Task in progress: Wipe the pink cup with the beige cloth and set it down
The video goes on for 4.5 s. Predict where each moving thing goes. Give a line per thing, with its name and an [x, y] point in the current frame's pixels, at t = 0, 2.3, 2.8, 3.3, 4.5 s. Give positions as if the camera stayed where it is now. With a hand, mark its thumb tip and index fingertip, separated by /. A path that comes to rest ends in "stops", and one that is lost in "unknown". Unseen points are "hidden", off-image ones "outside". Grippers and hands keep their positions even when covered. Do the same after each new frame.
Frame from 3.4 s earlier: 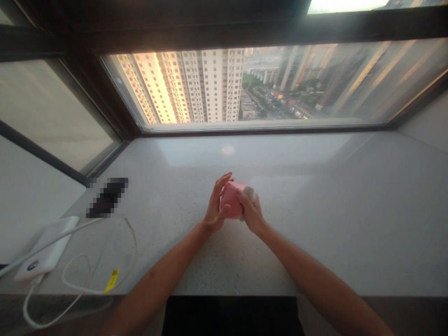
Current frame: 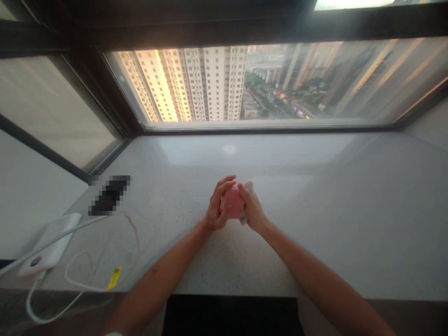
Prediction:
beige cloth: [248, 191] [235, 188] [239, 188] [239, 184] [231, 191]
right hand: [234, 187]/[237, 198] [237, 195]/[230, 180] [240, 194]/[232, 181] [239, 191]/[234, 178] [233, 197]/[227, 182]

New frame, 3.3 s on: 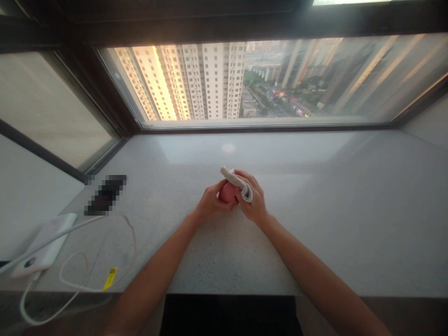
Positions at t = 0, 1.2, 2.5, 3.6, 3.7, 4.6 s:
beige cloth: [238, 183] [230, 190] [243, 179] [230, 188] [242, 179] [242, 178]
left hand: [236, 204]/[234, 181] [238, 201]/[234, 187] [237, 202]/[232, 181] [236, 202]/[232, 191] [237, 202]/[233, 182] [238, 201]/[233, 181]
right hand: [238, 190]/[233, 176] [231, 195]/[226, 180] [243, 187]/[236, 172] [233, 195]/[226, 181] [242, 186]/[234, 174] [247, 180]/[237, 176]

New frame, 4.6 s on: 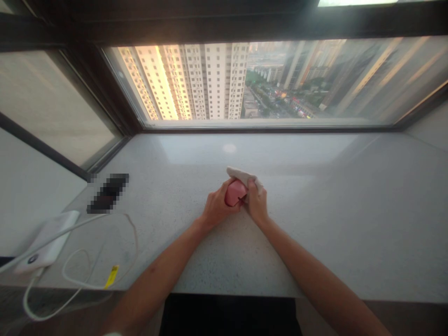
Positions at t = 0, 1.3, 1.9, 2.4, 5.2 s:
beige cloth: [244, 178] [240, 183] [240, 185] [230, 194] [238, 185]
left hand: [239, 202]/[235, 181] [241, 202]/[236, 189] [239, 201]/[235, 188] [238, 202]/[235, 193] unknown
right hand: [249, 181]/[239, 177] [242, 188]/[235, 179] [241, 191]/[235, 177] [232, 199]/[225, 185] [239, 190]/[233, 176]

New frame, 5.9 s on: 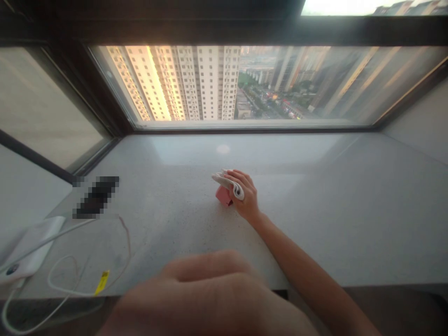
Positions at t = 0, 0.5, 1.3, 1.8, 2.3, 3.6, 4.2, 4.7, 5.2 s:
pink cup: [224, 195] [227, 194] [230, 192] [231, 192] [232, 191] [226, 197] [227, 196] [227, 196] [230, 192]
beige cloth: [230, 185] [229, 177] [240, 178] [227, 191] [241, 179] [232, 186] [224, 194] [231, 185] [238, 178]
right hand: [232, 188]/[225, 175] [235, 185]/[229, 174] [243, 181]/[238, 171] [223, 199]/[218, 183] [246, 175]/[235, 175] [233, 190]/[225, 179] [222, 201]/[214, 187] [234, 189]/[227, 179] [240, 183]/[232, 175]

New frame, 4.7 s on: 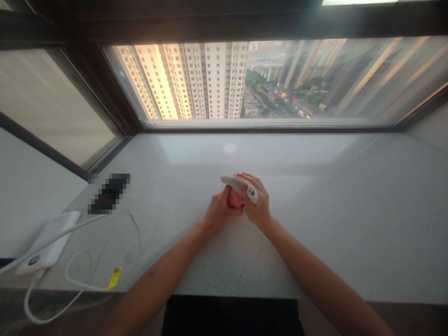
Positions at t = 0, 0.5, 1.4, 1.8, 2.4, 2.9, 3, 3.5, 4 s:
pink cup: [235, 198] [238, 194] [238, 191] [236, 193] [234, 194] [240, 190] [240, 190] [236, 191] [232, 194]
beige cloth: [240, 187] [248, 180] [248, 181] [235, 191] [242, 178] [267, 172] [306, 169] [245, 178] [239, 186]
right hand: [243, 191]/[236, 180] [250, 185]/[241, 177] [255, 175]/[248, 178] [238, 194]/[232, 181] [249, 181]/[240, 176] [284, 170]/[277, 168] [302, 172]/[306, 157] [245, 182]/[235, 172] [237, 190]/[230, 174]

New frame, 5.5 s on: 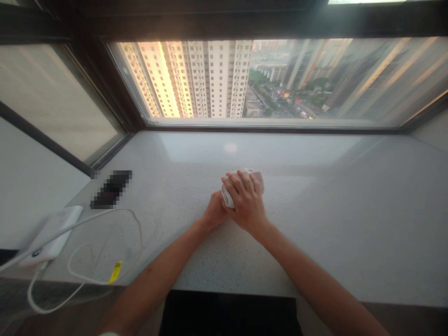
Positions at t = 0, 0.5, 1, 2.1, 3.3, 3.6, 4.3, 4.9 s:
pink cup: hidden [234, 194] [240, 188] hidden [242, 187] [239, 191] [239, 188] hidden
beige cloth: [238, 189] [237, 176] [246, 176] [237, 179] [247, 174] [248, 174] [245, 171] [236, 182]
left hand: [233, 199]/[236, 199] [244, 202]/[235, 190] [246, 200]/[236, 187] [240, 198]/[237, 195] [245, 202]/[238, 186] [243, 206]/[237, 184] [244, 198]/[237, 182] [236, 197]/[235, 195]
right hand: [224, 199]/[219, 178] [229, 175]/[229, 179] [252, 169]/[238, 172] [217, 176]/[226, 181] [248, 161]/[235, 176] [239, 168]/[236, 181] [243, 164]/[235, 177] [219, 186]/[216, 179]

